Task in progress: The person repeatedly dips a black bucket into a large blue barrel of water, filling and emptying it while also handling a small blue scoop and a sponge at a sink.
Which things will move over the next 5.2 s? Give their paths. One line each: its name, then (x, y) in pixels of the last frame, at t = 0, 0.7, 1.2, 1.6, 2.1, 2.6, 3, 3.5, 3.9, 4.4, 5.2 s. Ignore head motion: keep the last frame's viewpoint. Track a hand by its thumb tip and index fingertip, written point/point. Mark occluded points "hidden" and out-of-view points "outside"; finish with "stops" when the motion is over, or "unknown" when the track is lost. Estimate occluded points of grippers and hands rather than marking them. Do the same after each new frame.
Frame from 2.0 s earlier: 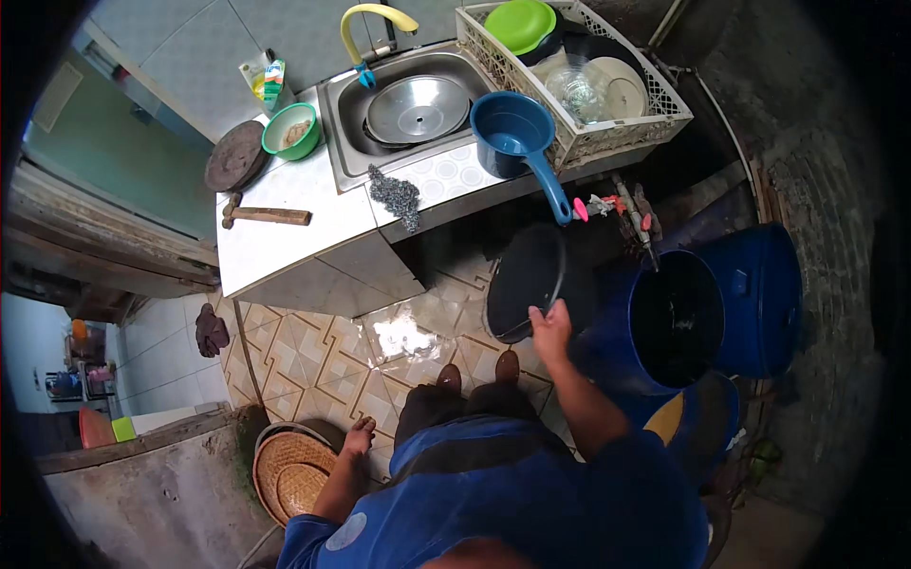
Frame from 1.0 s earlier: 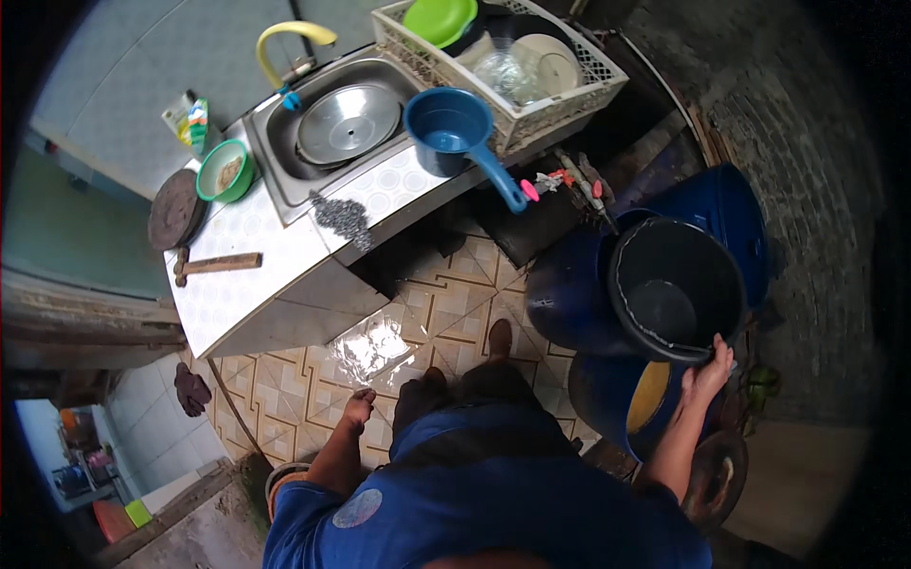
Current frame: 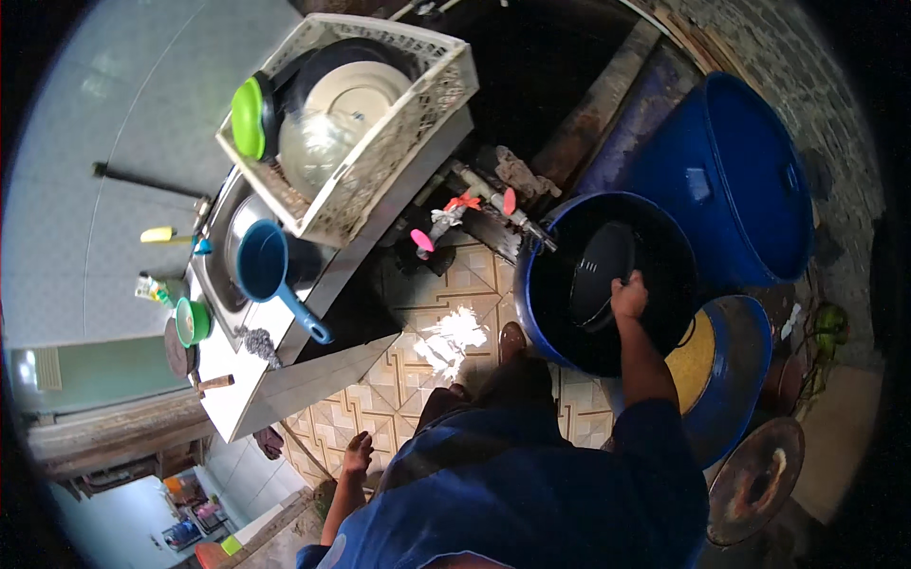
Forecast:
black plastic bucket: (609, 276) (583, 278) (627, 271) (651, 327) (533, 513) (433, 542) (436, 539) (506, 549) (529, 551) (494, 552) (533, 535)
left hand: (368, 436)/(366, 432) (362, 415)/(360, 410) (373, 398)/(373, 382) (374, 371)/(380, 360) (366, 349)/(375, 345) (418, 349)/(417, 348) (418, 381)/(422, 370) (369, 372)/(376, 365) (373, 387)/(381, 383) (381, 380)/(387, 375) (369, 404)/(370, 393)
right hand: (619, 280)/(631, 275) (588, 283)/(594, 281) (647, 312)/(652, 307) (663, 402)/(670, 387) (504, 552)/(519, 547) (409, 553)/(418, 552) (430, 552)/(431, 550) (507, 563)/(500, 566) outside/(521, 568) outside (528, 523)/(535, 530)

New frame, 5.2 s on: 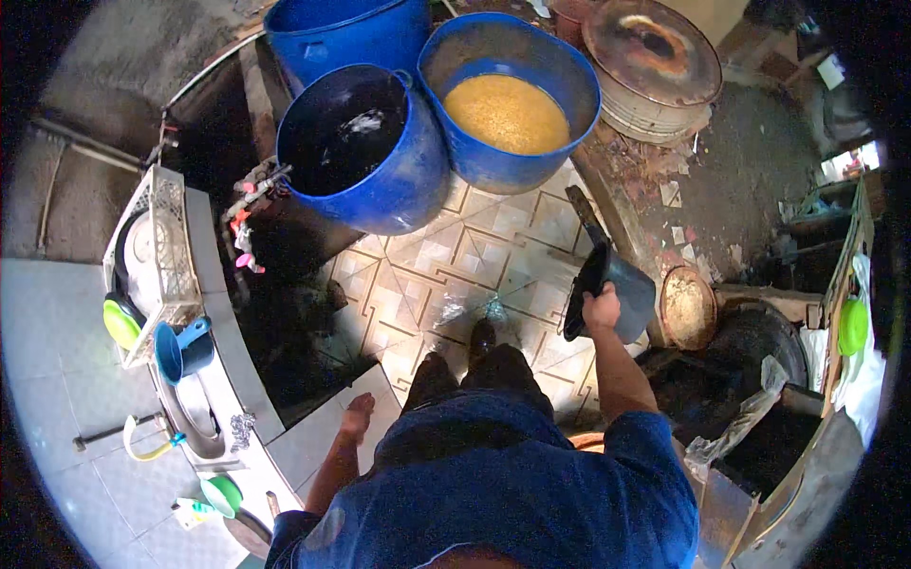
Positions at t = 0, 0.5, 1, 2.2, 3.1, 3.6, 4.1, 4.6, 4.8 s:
black plastic bucket: (609, 293) (571, 262) (557, 249) (306, 110) (364, 129) (360, 154) (329, 111) (247, 68) (236, 75)
left hand: (371, 398)/(370, 395) (391, 404)/(390, 406) (385, 392)/(382, 389) (364, 369)/(366, 368) (349, 364)/(351, 363) (358, 363)/(361, 365) (354, 339)/(360, 344) (368, 340)/(373, 345) (373, 342)/(382, 350)
right hand: (589, 294)/(603, 290) (595, 269)/(603, 266) (596, 254)/(605, 251) (333, 95)/(354, 92) (372, 151)/(374, 143) (372, 144)/(373, 142) (360, 74)/(353, 70) (263, 27)/(253, 31) (246, 40)/(239, 42)

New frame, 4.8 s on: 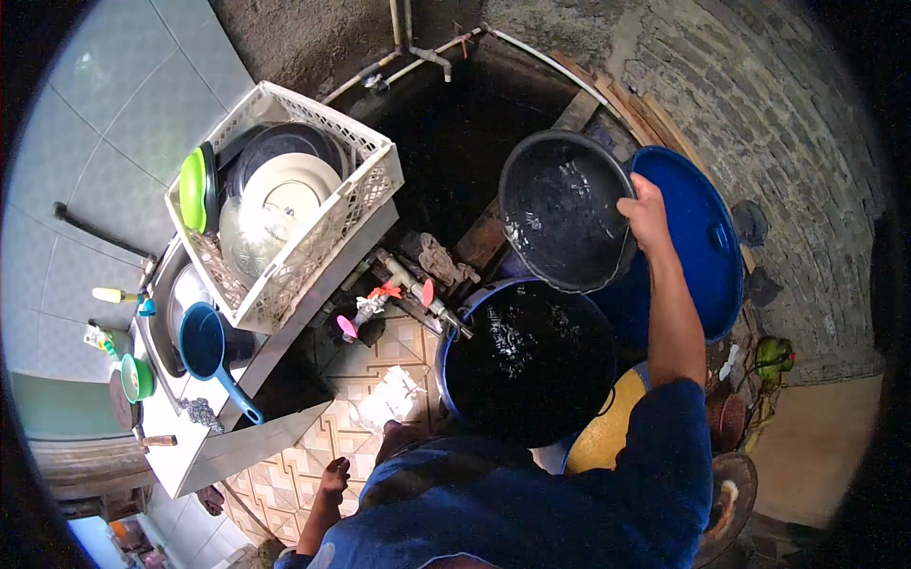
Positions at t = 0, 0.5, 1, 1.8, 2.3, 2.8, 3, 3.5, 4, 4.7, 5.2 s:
black plastic bucket: (567, 211) (541, 212) (545, 201) (545, 358) (525, 355) (502, 361) (517, 361) (548, 407) (533, 525) (509, 519) (504, 513)
left hand: (348, 460)/(346, 459) (352, 471)/(349, 466) (348, 459)/(347, 457) (352, 456)/(350, 453) (328, 482)/(326, 480) (319, 484)/(318, 479) (320, 476)/(324, 467) (301, 473)/(302, 470) (309, 464)/(311, 460) (295, 492)/(296, 484) (301, 498)/(299, 487)
right hand: (620, 203)/(615, 191) (571, 201)/(570, 194) (567, 245)/(571, 246) (596, 371)/(601, 353) (548, 363)/(554, 351) (512, 367)/(516, 364) (544, 377)/(546, 370) (570, 470)/(575, 454) outside/(551, 560) (524, 534)/(530, 529) (519, 530)/(525, 523)

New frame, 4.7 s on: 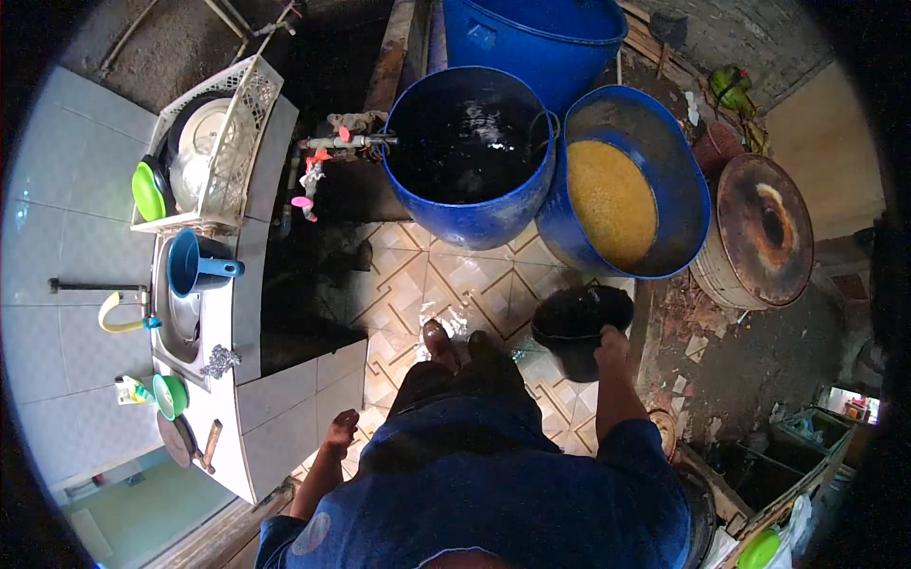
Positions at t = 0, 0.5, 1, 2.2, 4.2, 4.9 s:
black plastic bucket: (581, 329) (566, 316) (542, 340) (513, 316) (467, 136) (476, 174)
left hand: (356, 416)/(356, 410) (359, 412)/(357, 407) (355, 429)/(356, 425) (359, 427)/(361, 424) (333, 389)/(335, 385) (328, 392)/(327, 390)
right hand: (605, 335)/(609, 329) (592, 324)/(596, 317) (551, 327)/(562, 320) (510, 307)/(527, 308) (469, 138)/(478, 129) (467, 195)/(478, 182)

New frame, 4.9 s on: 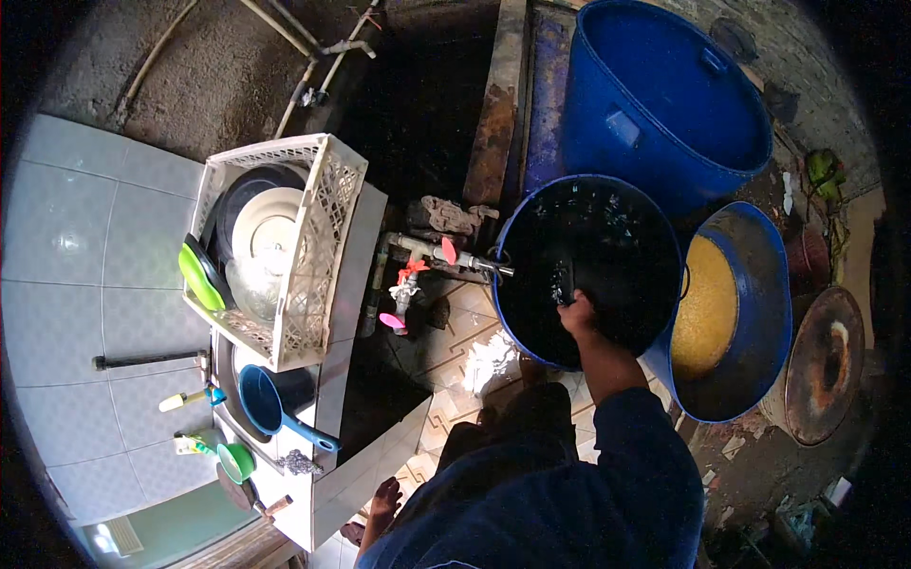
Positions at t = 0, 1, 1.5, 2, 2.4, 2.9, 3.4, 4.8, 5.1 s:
black plastic bucket: (576, 282) (626, 301) (611, 516) outside outside (600, 568) outside (587, 512) (589, 524)
left hand: (398, 484)/(395, 476) (406, 452)/(406, 442) (404, 447)/(408, 444) (428, 429)/(431, 424) (440, 471)/(444, 460) (410, 474)/(415, 467) (436, 477)/(437, 467) (415, 504)/(414, 494) (419, 501)/(420, 491)
right hand: (563, 306)/(577, 291) (669, 355)/(680, 343) (611, 561)/(620, 561) outside outside outside outside (581, 518)/(588, 524) (604, 538)/(609, 545)

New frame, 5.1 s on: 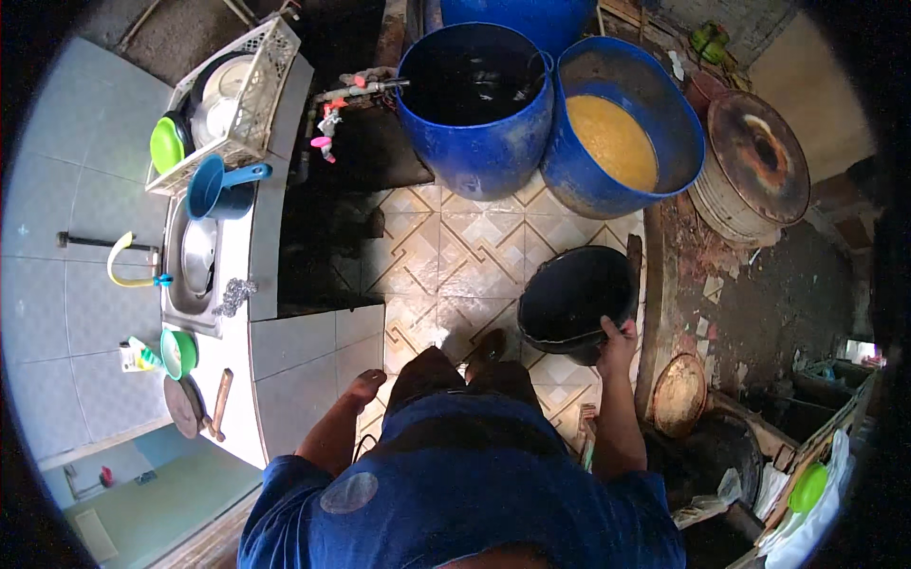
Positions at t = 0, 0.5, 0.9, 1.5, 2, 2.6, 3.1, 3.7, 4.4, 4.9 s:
black plastic bucket: (576, 303) (600, 219) (528, 55) (466, 69) (487, 91) (476, 112) (471, 59) (456, 166) (506, 423) (471, 398)
left hand: (385, 380)/(385, 374) (402, 340)/(400, 337) (418, 288)/(415, 291) (397, 294)/(399, 301) (464, 346)/(461, 353) (498, 327)/(493, 339) (507, 320)/(504, 330) (545, 355)/(544, 359) (648, 402)/(646, 401) (632, 405)/(630, 405)
right hand: (604, 316)/(616, 326) (649, 249)/(661, 252) (581, 65)/(598, 64) (475, 70)/(482, 61) (481, 109)/(483, 99) (487, 96)/(487, 93) (504, 31)/(499, 31) (495, 106)/(479, 103) (492, 395)/(496, 391) (463, 365)/(469, 361)

